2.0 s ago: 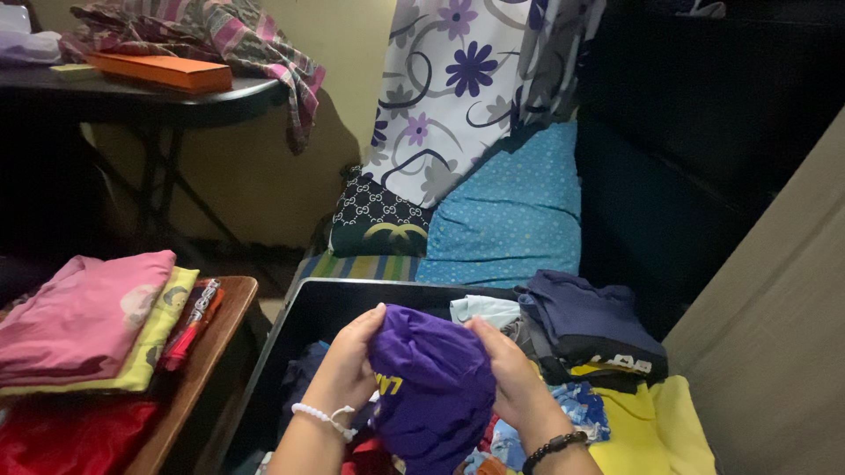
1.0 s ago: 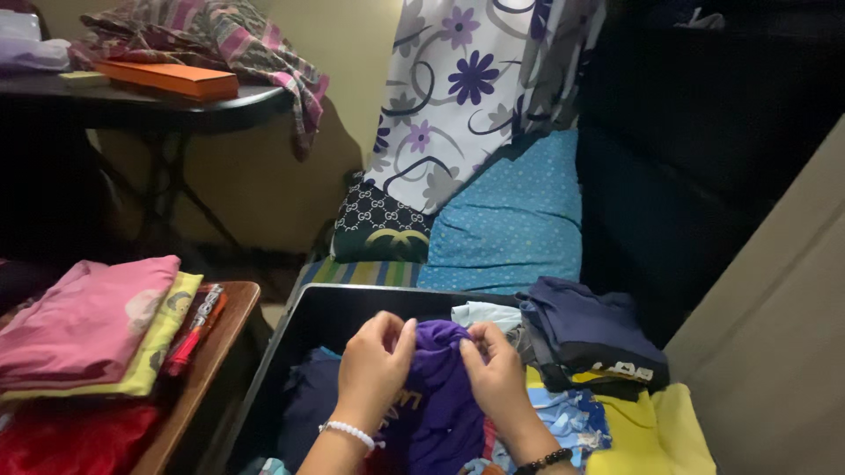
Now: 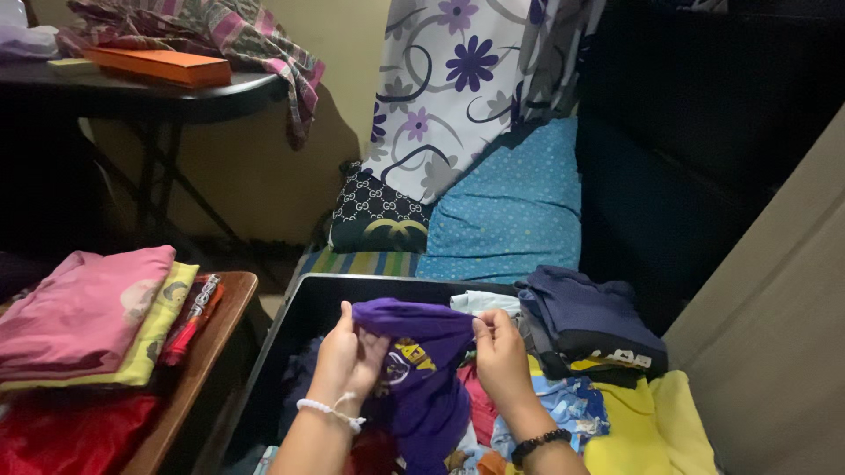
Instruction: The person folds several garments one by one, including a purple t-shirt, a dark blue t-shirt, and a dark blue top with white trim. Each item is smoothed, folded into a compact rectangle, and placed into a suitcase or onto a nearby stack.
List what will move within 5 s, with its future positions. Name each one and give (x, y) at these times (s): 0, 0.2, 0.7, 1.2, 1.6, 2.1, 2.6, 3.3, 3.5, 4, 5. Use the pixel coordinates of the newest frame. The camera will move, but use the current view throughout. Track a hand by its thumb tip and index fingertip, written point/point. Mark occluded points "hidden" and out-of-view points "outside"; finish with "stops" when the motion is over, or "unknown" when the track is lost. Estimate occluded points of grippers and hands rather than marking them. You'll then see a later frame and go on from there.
purple pants with yellow cuffs: (421, 372) (419, 376) (427, 380) (436, 386) (433, 389) (435, 379) (434, 378) (419, 371) (432, 377) (426, 382) (433, 383)
left hand: (344, 304)/(374, 303) (360, 296)/(381, 301) (396, 303)/(392, 311) (412, 370)/(419, 312) (411, 371)/(427, 311) (429, 385)/(440, 305) (416, 331)/(386, 294) (367, 315)/(361, 308) (435, 328)/(411, 352) (422, 327)/(426, 322) (411, 355)/(421, 308)
right hand: (476, 319)/(477, 323) (462, 329)/(465, 328) (481, 319)/(469, 321) (468, 332)/(462, 319) (456, 342)/(457, 331) (452, 360)/(448, 322) (456, 339)/(456, 334) (501, 311)/(498, 305) (490, 313)/(488, 311) (480, 317)/(481, 314) (455, 357)/(455, 308)

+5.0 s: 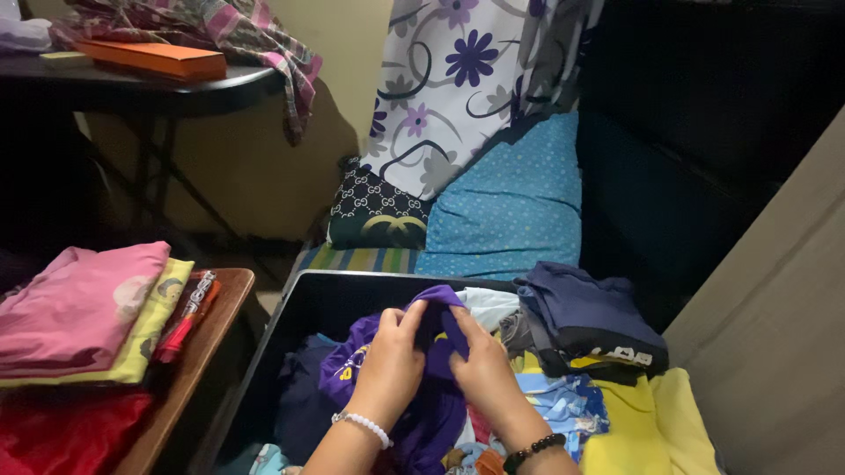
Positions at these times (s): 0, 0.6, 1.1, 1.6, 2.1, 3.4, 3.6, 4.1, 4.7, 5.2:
purple pants with yellow cuffs: (432, 380) (426, 382) (430, 389) (426, 386) (429, 357) (431, 384) (433, 387) (430, 387) (436, 381) (438, 386)
left hand: (409, 352)/(420, 304) (421, 353)/(425, 309) (446, 337)/(425, 326) (419, 312)/(419, 316) (252, 299)/(265, 293) (426, 346)/(422, 281) (425, 347)/(415, 278) (434, 347)/(426, 288) (424, 339)/(403, 280) (437, 345)/(417, 287)
right hand: (454, 353)/(455, 304) (482, 334)/(473, 314) (483, 331)/(478, 310) (438, 363)/(454, 303) (500, 322)/(490, 319) (441, 353)/(433, 332) (438, 353)/(429, 338) (434, 349)/(422, 336) (467, 323)/(463, 323) (459, 329)/(451, 317)

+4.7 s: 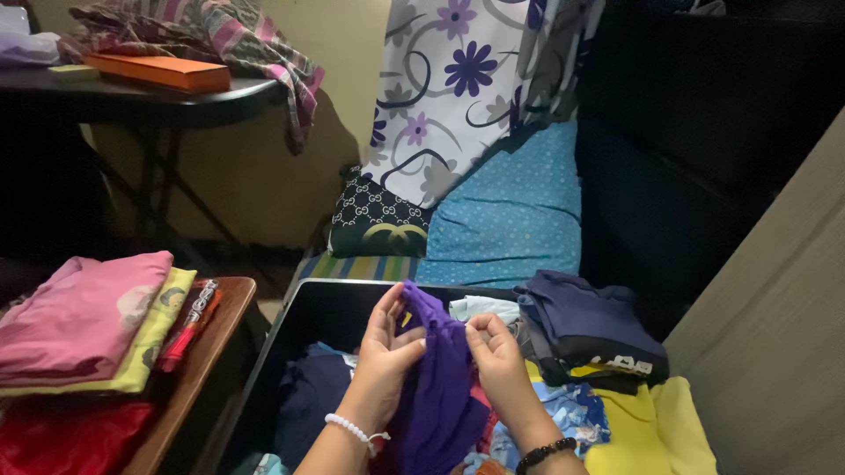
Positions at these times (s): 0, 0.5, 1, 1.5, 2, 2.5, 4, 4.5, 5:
purple pants with yellow cuffs: (436, 388) (438, 393) (444, 388) (437, 392) (445, 385) (382, 385) (401, 343) outside (403, 341)
left hand: (424, 346)/(403, 286) (437, 351)/(416, 294) (423, 346)/(425, 317) (420, 328)/(422, 324) (427, 364)/(434, 350) (358, 332)/(345, 331) (326, 243)/(329, 243) (331, 396)/(345, 388) (344, 230)/(348, 204)
right hand: (467, 329)/(463, 329) (459, 335)/(451, 324) (480, 318)/(473, 323) (467, 327)/(454, 337) (511, 307)/(483, 295) (412, 398)/(412, 368) (534, 284)/(508, 271) (561, 468)/(556, 469) (476, 371)/(495, 352)

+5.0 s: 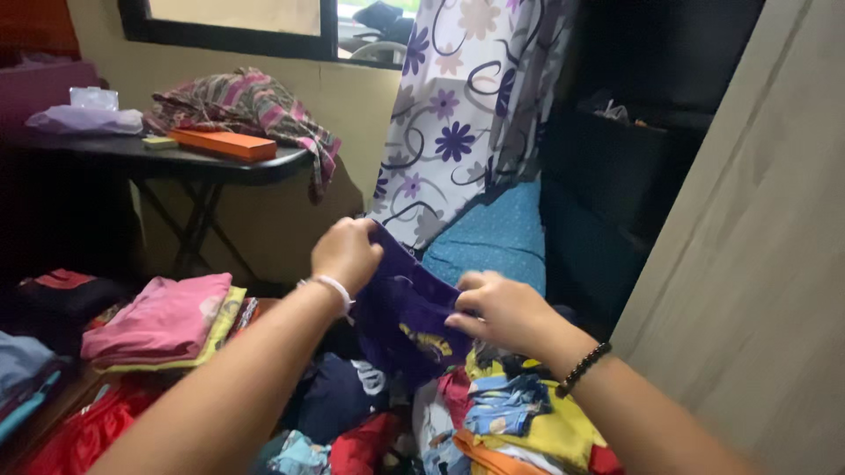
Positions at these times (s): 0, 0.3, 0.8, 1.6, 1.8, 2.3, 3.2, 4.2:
purple pants with yellow cuffs: (409, 311) (419, 292) (420, 286) (451, 300) (449, 303) (468, 297) (498, 299) (479, 291)
left hand: (373, 245)/(375, 230) (355, 210)/(372, 210) (371, 201)/(374, 196) (455, 191)/(458, 198) (468, 189)/(470, 194) (426, 303)/(431, 324) (451, 279)/(485, 311) (432, 283)/(433, 268)
right hand: (452, 321)/(464, 315) (498, 242)/(505, 247) (518, 223)/(514, 228) (455, 205)/(456, 196) (454, 215)/(453, 198) (508, 186)/(501, 175) (562, 178)/(556, 164) (593, 199)/(587, 187)

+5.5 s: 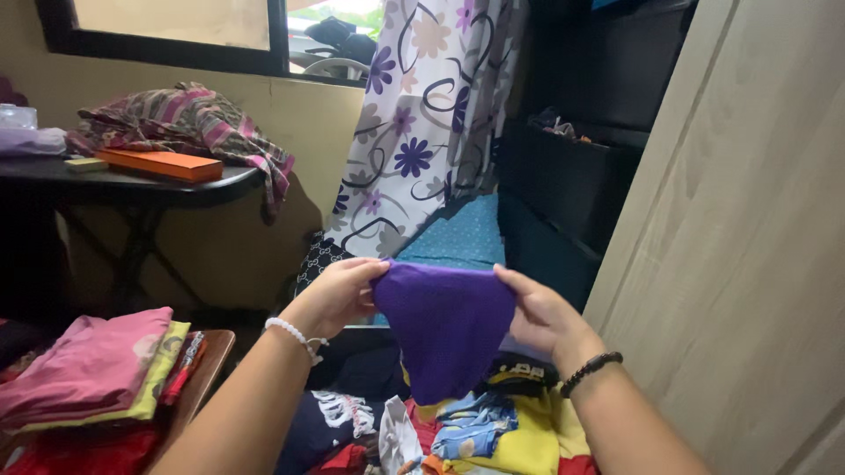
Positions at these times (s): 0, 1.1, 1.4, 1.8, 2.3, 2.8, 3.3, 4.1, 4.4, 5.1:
purple pants with yellow cuffs: (445, 321) (511, 467) outside outside (493, 453) (505, 467) (493, 459) (498, 423) (420, 416) (174, 413)
left hand: (386, 265)/(396, 272) outside outside (472, 447)/(462, 417) (441, 386)/(441, 361) (513, 456)/(502, 416) outside/(515, 448) (484, 462)/(464, 414) (394, 421)/(418, 418) (154, 424)/(166, 406)
right hand: (502, 270)/(482, 282) outside outside (572, 424)/(570, 414) (528, 392)/(542, 376) (507, 429)/(507, 404) (541, 410)/(521, 407) (531, 419)/(501, 414) (458, 415)/(436, 411) outside

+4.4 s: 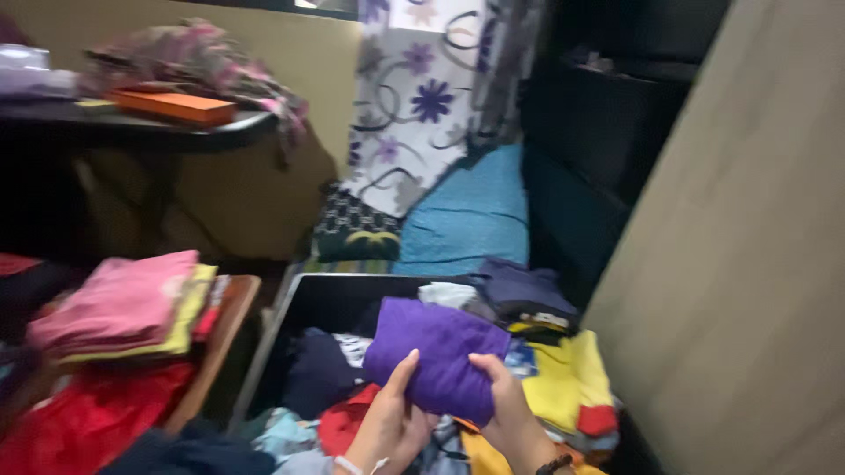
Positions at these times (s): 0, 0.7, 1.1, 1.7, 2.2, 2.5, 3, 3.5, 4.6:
purple pants with yellow cuffs: (437, 356) (204, 350) (173, 351) (180, 343) (81, 390) (97, 404) (82, 401) (120, 402) (120, 402)
left hand: (412, 360)/(435, 358) (187, 359)/(197, 344) (157, 367)/(169, 352) (143, 354)/(161, 341) (60, 343)/(84, 367) (85, 373)/(77, 393) (153, 382)/(72, 354) (166, 354)/(104, 338) (386, 355)/(379, 336)
right hand: (474, 355)/(452, 352) (394, 417)/(390, 413) (396, 425)/(396, 425) (393, 428)/(391, 426) (393, 432)/(391, 431) (394, 431)/(392, 427) (391, 431)/(391, 428) (387, 431)/(386, 423) (422, 347)/(420, 335)

